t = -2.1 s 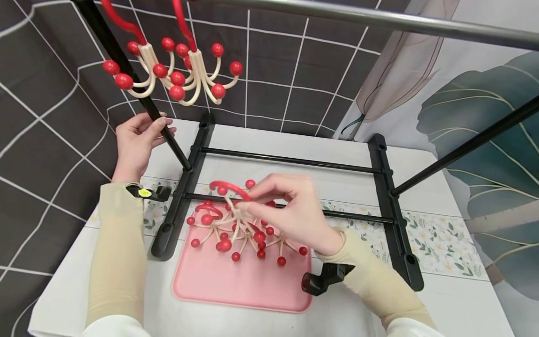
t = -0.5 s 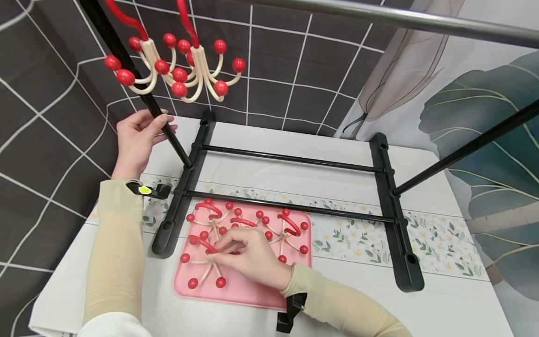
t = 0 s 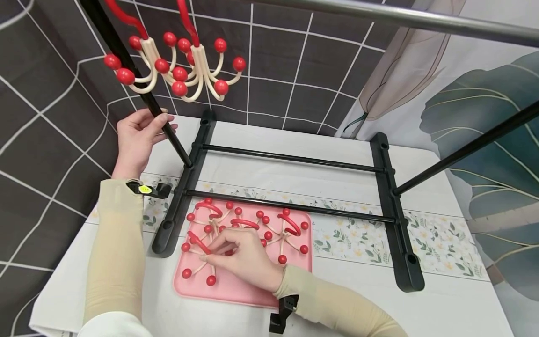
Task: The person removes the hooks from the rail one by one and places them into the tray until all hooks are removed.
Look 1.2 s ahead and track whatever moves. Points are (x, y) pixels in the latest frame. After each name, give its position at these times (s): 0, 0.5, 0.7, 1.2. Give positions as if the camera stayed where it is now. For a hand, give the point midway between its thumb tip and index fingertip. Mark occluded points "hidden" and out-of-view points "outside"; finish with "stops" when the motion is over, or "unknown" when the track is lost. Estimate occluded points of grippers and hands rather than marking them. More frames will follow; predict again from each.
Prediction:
right hand: (207, 257) (217, 251) (243, 221) unknown

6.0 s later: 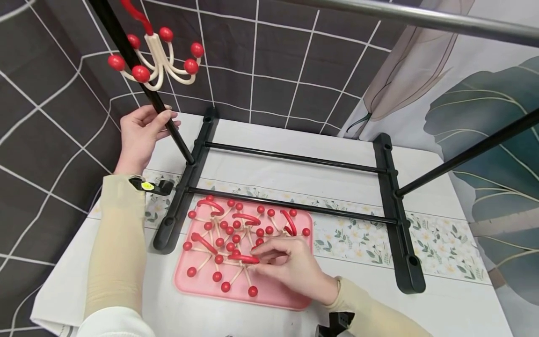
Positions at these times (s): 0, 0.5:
right hand: (255, 263) (286, 171)

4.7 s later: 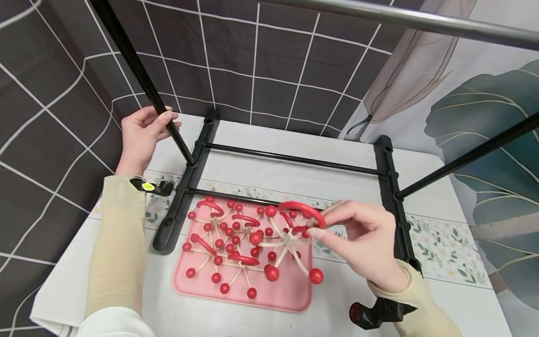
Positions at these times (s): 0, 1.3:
red and cream multi-prong hook: (290, 239) (288, 262)
right hand: (321, 230) (302, 260)

